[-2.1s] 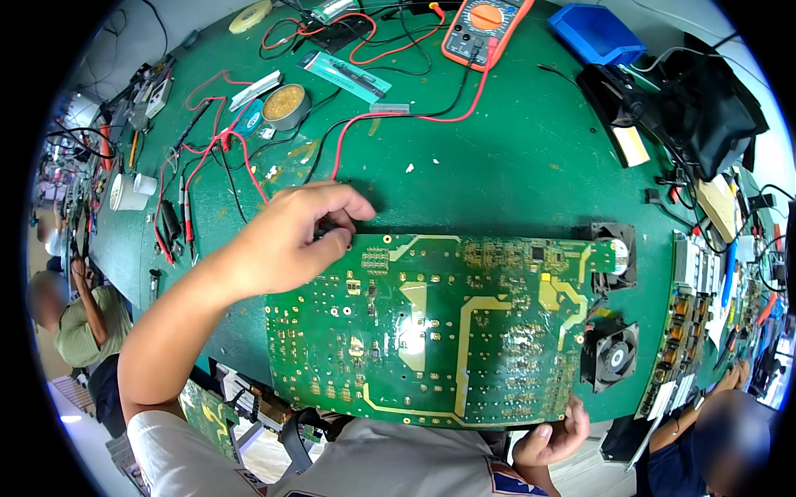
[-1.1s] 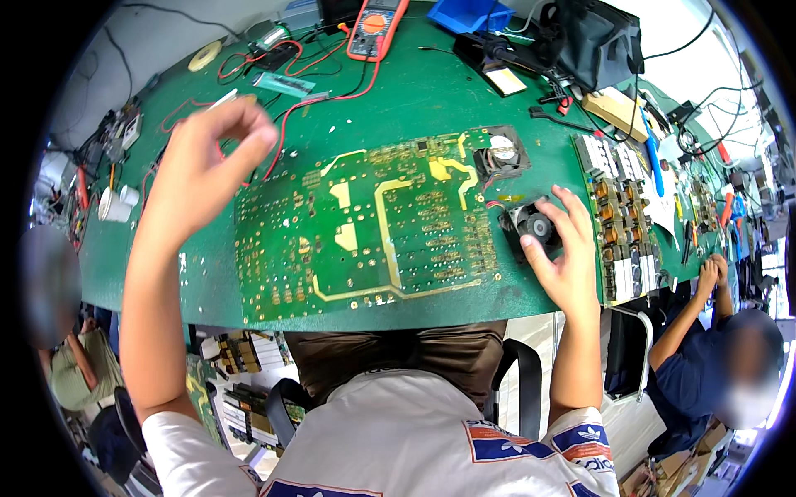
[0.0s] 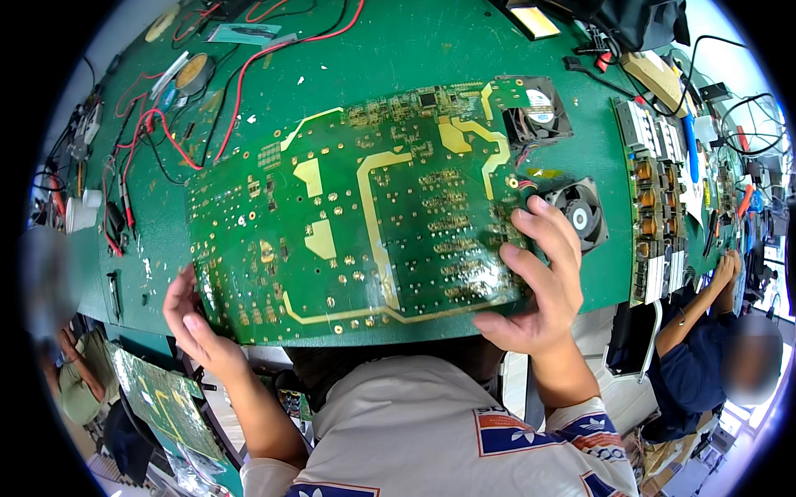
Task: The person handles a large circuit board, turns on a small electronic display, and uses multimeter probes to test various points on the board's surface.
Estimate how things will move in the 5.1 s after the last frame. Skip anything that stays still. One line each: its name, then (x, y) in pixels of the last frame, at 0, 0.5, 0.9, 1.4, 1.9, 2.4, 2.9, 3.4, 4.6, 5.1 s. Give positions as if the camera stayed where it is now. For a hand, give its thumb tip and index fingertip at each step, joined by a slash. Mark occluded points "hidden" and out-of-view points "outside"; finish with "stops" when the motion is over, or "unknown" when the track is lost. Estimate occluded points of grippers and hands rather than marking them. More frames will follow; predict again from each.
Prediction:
right hand: (467, 315)/(504, 245) (452, 307)/(476, 250) (463, 319)/(469, 261) (471, 325)/(449, 264) (442, 340)/(414, 269) (459, 343)/(436, 268) (473, 340)/(471, 258) (494, 283)/(495, 257) (513, 260)/(489, 254) (516, 262)/(491, 252)

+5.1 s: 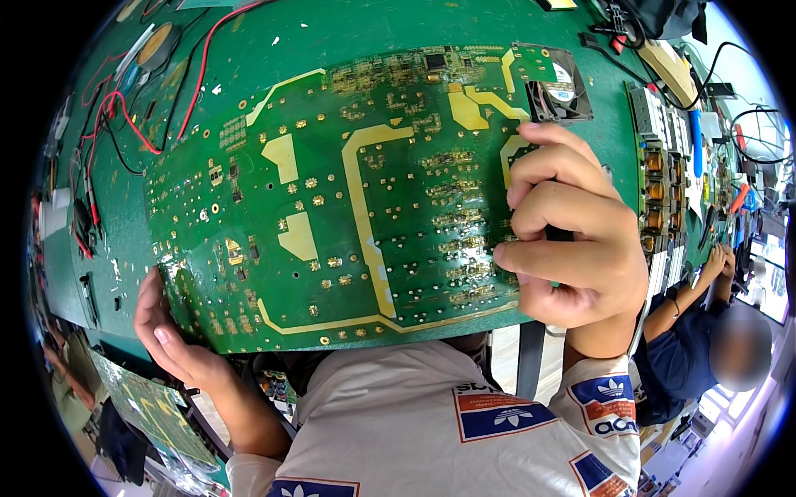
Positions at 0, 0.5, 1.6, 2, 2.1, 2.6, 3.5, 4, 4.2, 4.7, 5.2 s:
left hand: (154, 327)/(150, 284) (157, 326)/(152, 283) (152, 338)/(147, 286) (133, 338)/(144, 284) (131, 336)/(144, 285) stops
right hand: (533, 267)/(506, 256) (463, 321)/(418, 298) (515, 303)/(501, 285) (536, 272)/(528, 281) (537, 271)/(530, 280) (535, 270)/(531, 281) (524, 272)/(511, 280) (517, 269)/(504, 277) (518, 257)/(504, 260) (526, 183)/(524, 158) (520, 199)/(518, 172)

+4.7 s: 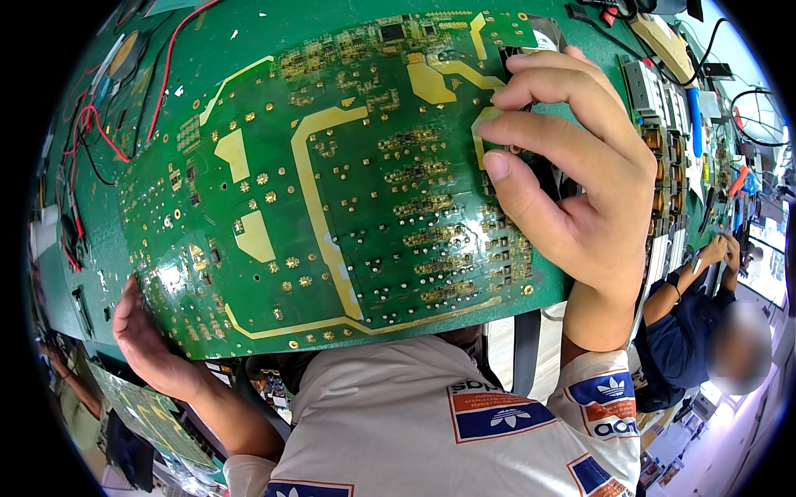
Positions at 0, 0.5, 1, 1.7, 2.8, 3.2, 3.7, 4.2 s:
left hand: (118, 341)/(127, 291) (119, 341)/(126, 293) (120, 339)/(128, 291) (147, 291)/(132, 273) (158, 416)/(142, 389) (87, 313)/(84, 300) (89, 298)/(88, 290) (75, 302)/(75, 297)
right hand: (505, 161)/(500, 132) (498, 181)/(494, 150) (499, 173)/(494, 149) (518, 151)/(510, 134) (520, 127)/(520, 112) (523, 117)/(520, 103) (526, 117)/(524, 103) (533, 118)/(530, 103)

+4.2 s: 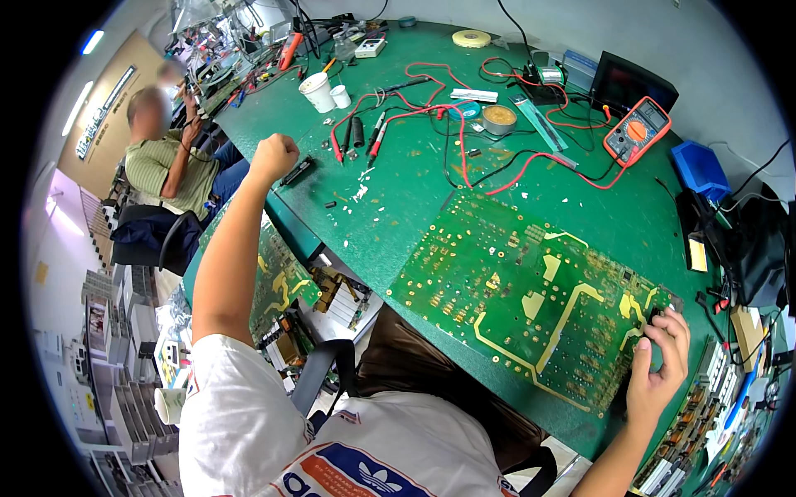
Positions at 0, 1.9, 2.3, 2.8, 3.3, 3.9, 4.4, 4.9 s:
left hand: (292, 155)/(294, 154) (422, 134)/(417, 123) (476, 190)/(462, 183) (522, 425)/(554, 413) (549, 452)/(579, 443) (537, 441)/(562, 431) (549, 449)/(567, 434) (577, 261)/(588, 244)
right hand: (647, 340)/(650, 334) (640, 343)/(652, 338) (633, 337)/(645, 345) (629, 335)/(639, 339) (616, 340)/(625, 333) (617, 347)/(626, 347) (621, 344)/(628, 352) (621, 345)/(633, 357)

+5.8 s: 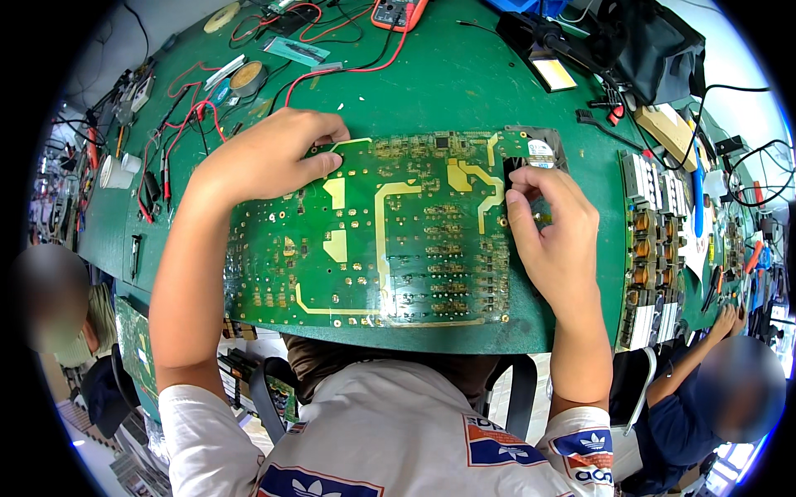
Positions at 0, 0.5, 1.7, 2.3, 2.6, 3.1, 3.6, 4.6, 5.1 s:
large green circuit board: (366, 232) (369, 233) (367, 241) (372, 259) (371, 273) (372, 288) (378, 286) stops
left hand: (332, 160)/(338, 142) (332, 155)/(339, 136) (217, 294)/(213, 258) (214, 298)/(219, 265) (215, 300)/(216, 272) (211, 311)/(208, 282) (218, 313)/(208, 283) (221, 310)/(209, 283) (223, 309)/(210, 281)
right hand: (518, 195)/(519, 181) (512, 202)/(515, 197) (516, 208)/(530, 161) (516, 217)/(536, 159) (514, 225)/(527, 172) (515, 229)/(525, 182) (517, 229)/(528, 185) stops

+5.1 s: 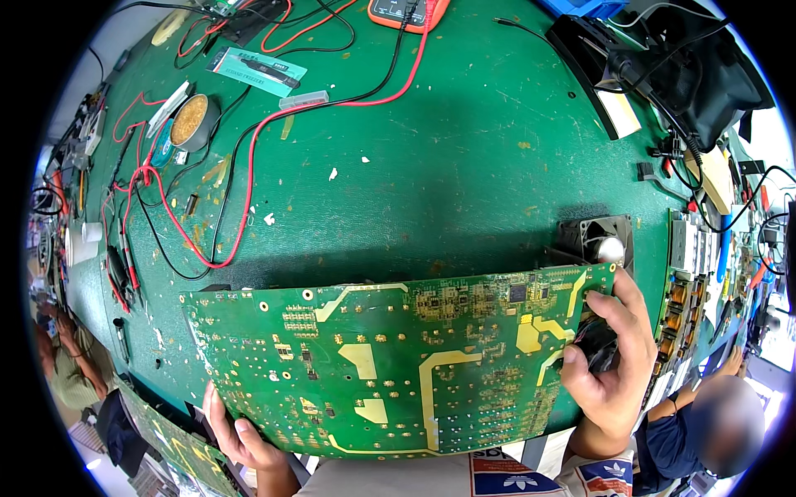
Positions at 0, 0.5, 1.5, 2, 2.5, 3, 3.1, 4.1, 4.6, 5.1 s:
left hand: (239, 422)/(214, 386) (237, 417)/(216, 380) (287, 464)/(257, 443) outside outside outside outside outside stops
right hand: (573, 353)/(597, 299) (571, 350)/(591, 298) (599, 319)/(620, 275) (602, 319)/(626, 289) (614, 324)/(644, 294) (617, 319)/(645, 287) (618, 319)/(646, 288) (623, 318)/(645, 285) (622, 321)/(644, 288) (619, 324)/(642, 294)

